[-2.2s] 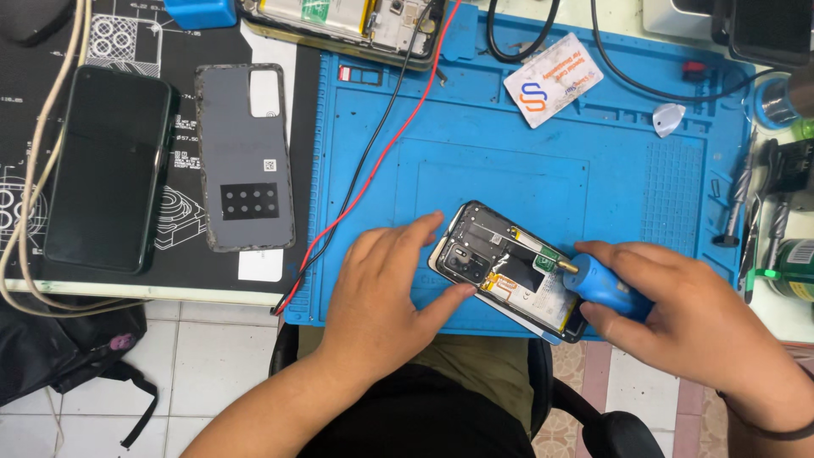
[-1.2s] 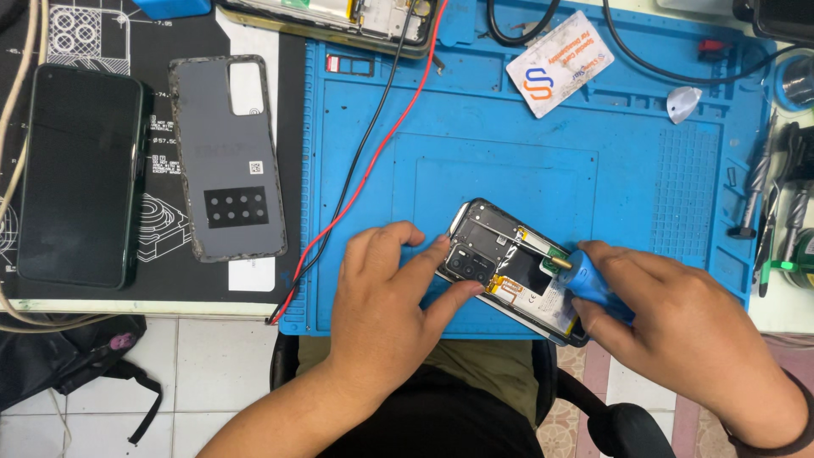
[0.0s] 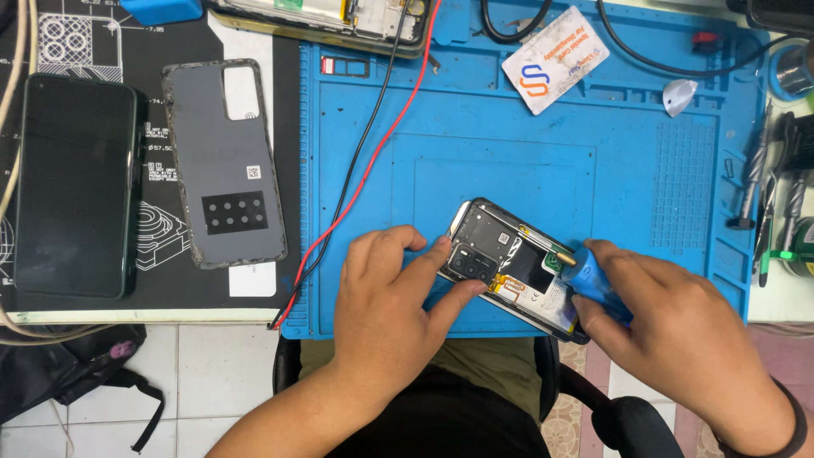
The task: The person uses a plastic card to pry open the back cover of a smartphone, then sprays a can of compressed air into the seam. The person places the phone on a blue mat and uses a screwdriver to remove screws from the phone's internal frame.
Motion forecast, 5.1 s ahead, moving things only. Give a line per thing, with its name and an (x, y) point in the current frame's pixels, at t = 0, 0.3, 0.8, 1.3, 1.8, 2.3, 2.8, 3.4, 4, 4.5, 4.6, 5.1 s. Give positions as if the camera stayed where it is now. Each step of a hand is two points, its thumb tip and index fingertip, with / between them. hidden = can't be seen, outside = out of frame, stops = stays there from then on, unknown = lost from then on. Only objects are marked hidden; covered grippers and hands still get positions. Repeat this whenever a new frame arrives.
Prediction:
opened smartphone body with exposed battery: (519, 270) (519, 270) (516, 271) (517, 271) (524, 274) (519, 267) (629, 210) (632, 188) (521, 246) (523, 249) (526, 250) (545, 247)
blue rotary tool with thin metal shaft: (598, 282) (596, 285) (591, 282) (589, 284) (632, 327) (598, 299) (706, 285) (686, 245) (607, 249) (632, 261) (628, 286) (601, 331)
silver-backed phone display panel: hidden hidden hidden hidden (450, 232) (450, 232) (535, 282) (510, 271) outside outside outside hidden
left hand: (477, 290)/(445, 242) (476, 290)/(445, 244) (477, 290)/(446, 244) (473, 290)/(441, 241) (474, 302)/(435, 225) (470, 304)/(454, 247) (477, 310)/(508, 220) (458, 324)/(441, 259) outside unknown
right hand: (579, 303)/(598, 251) (580, 308)/(591, 251) (577, 307)/(588, 249) (573, 306)/(592, 250) (585, 355)/(637, 275) (554, 337)/(591, 243) (632, 305)/(675, 240) (620, 262)/(642, 222) (579, 297)/(579, 201) (595, 285)/(603, 206) (600, 305)/(603, 229) (584, 348)/(568, 307)

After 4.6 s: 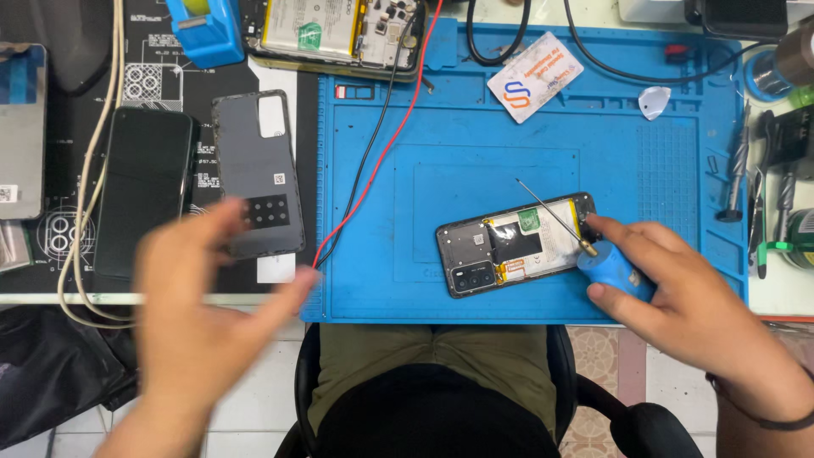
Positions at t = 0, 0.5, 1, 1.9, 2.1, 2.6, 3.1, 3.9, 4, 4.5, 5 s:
opened smartphone body with exposed battery: (519, 244) (536, 241) (542, 234) (542, 233) (541, 234) (541, 233) (540, 232) (541, 232) (541, 231) (541, 234) (553, 233)
blue rotary tool with thin metal shaft: (616, 274) (599, 324) (603, 334) (589, 354) (589, 346) (579, 351) (564, 358) (559, 353) (557, 353) (565, 341) (592, 403)
left hand: (290, 280)/(213, 210) (493, 312)/(442, 200) (506, 309)/(440, 208) (505, 309)/(440, 207) (505, 310)/(442, 208) (507, 312)/(442, 207) (508, 306)/(440, 207) (507, 307)/(440, 208) (508, 307)/(440, 209) (506, 310)/(438, 210) (469, 379)/(474, 358)
right hand: (590, 293)/(589, 223) (582, 339)/(568, 303) (578, 352)/(600, 341) (570, 375)/(584, 352) (564, 368)/(589, 352) (560, 372)/(587, 361) (550, 383)/(566, 361) (542, 375)/(560, 348) (539, 376)/(561, 353) (541, 362)/(565, 347) (575, 427)/(548, 364)

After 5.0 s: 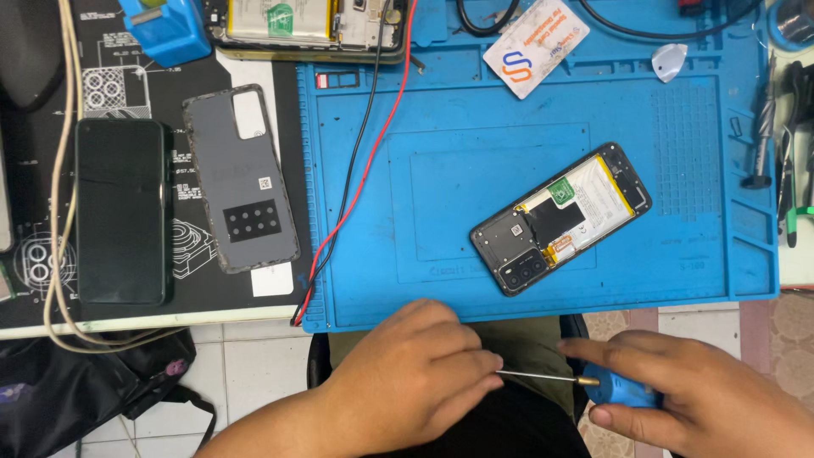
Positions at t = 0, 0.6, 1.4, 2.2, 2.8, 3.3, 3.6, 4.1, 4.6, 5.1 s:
opened smartphone body with exposed battery: (560, 219) (560, 219) (560, 219) (560, 219) (560, 219) (577, 214) stops
blue rotary tool with thin metal shaft: (619, 389) (695, 360) (643, 283) (655, 275) (657, 332) (619, 372) (616, 369) (606, 368) (597, 373) (581, 378)
left hand: (492, 382)/(496, 360) (360, 263)/(354, 263) (502, 324)/(470, 243) (500, 335)/(473, 249) (372, 163)/(336, 137) (517, 300)/(491, 222) (505, 296)/(486, 221) (511, 297)/(484, 218) (514, 300)/(486, 218) (515, 301)/(480, 213)
right hand: (603, 415)/(569, 351) (656, 371)/(653, 327) (608, 301)/(613, 247) (625, 278)/(622, 242) (633, 350)/(624, 283) (603, 399)/(595, 347) (600, 395)/(592, 338) (599, 398)/(596, 345) (583, 400)/(583, 341) (566, 402)/(571, 357)

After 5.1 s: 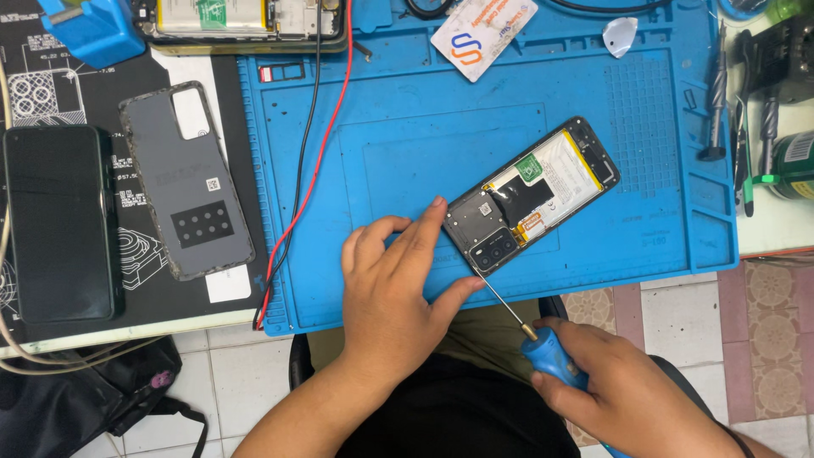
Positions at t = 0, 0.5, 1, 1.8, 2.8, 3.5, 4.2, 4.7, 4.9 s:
opened smartphone body with exposed battery: (530, 196) (528, 196) (529, 196) (532, 195) (532, 201) (494, 203) stops
blue rotary tool with thin metal shaft: (555, 359) (530, 345) (525, 345) (634, 294) (599, 371) (566, 269) (553, 268) stops
left hand: (480, 287)/(437, 200) (466, 284)/(423, 192) (466, 286)/(410, 188) (483, 284)/(425, 194) (471, 290)/(463, 189) (456, 281)/(392, 179) (457, 260)/(392, 179) stops
right hand: (541, 384)/(545, 339) (517, 367)/(530, 345) (504, 365)/(520, 344) (633, 320)/(623, 268) (585, 393)/(588, 335) (568, 301)/(563, 239) (558, 299)/(552, 238) stops

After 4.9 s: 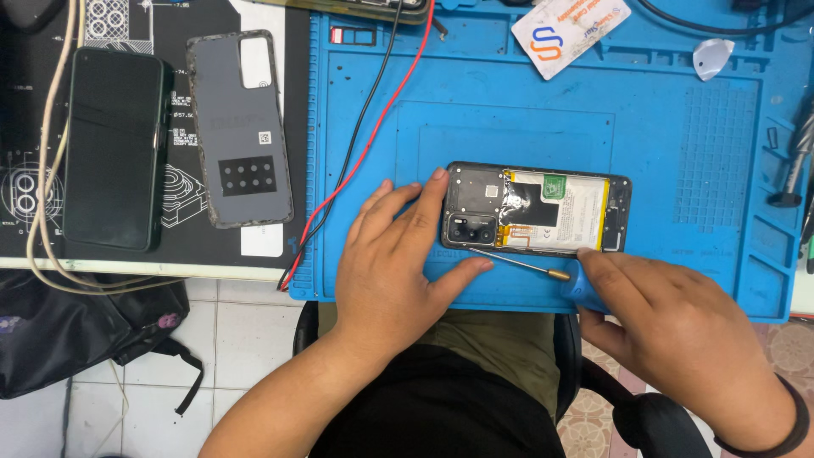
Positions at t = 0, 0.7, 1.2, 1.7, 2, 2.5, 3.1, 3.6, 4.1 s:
blue rotary tool with thin metal shaft: (584, 288) (608, 289) (602, 288) (610, 290) (604, 288) (617, 291) (628, 292) (614, 289) (584, 288)
left hand: (488, 263)/(440, 168) (490, 265)/(437, 166) (496, 264)/(439, 168) (509, 263)/(444, 174) (514, 263)/(448, 178) (529, 270)/(455, 181) (540, 269)/(463, 186) (543, 269)/(456, 181) (528, 274)/(421, 169)
right hand: (584, 316)/(591, 257) (607, 316)/(612, 257) (602, 315)/(605, 258) (614, 318)/(616, 258) (606, 318)/(608, 259) (619, 317)/(620, 260) (625, 319)/(626, 257) (614, 316)/(614, 256) (576, 321)/(580, 258)

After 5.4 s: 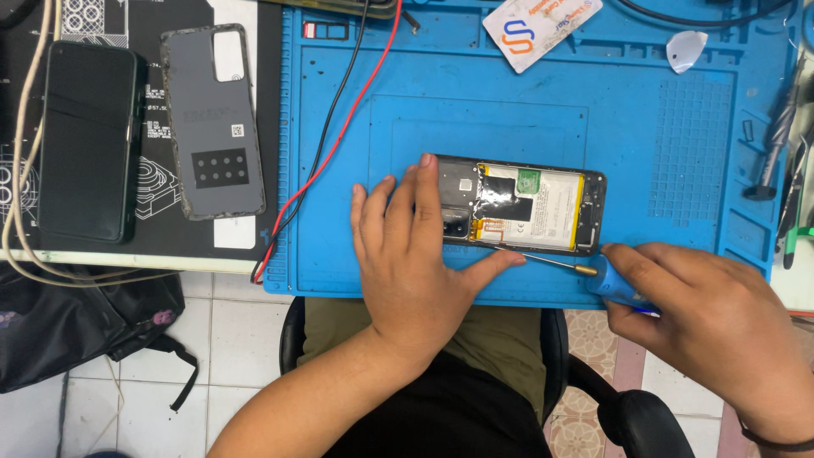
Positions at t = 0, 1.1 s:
blue rotary tool with thin metal shaft: (618, 285) (646, 289)
right hand: (614, 311)/(614, 251) (635, 311)/(638, 259)

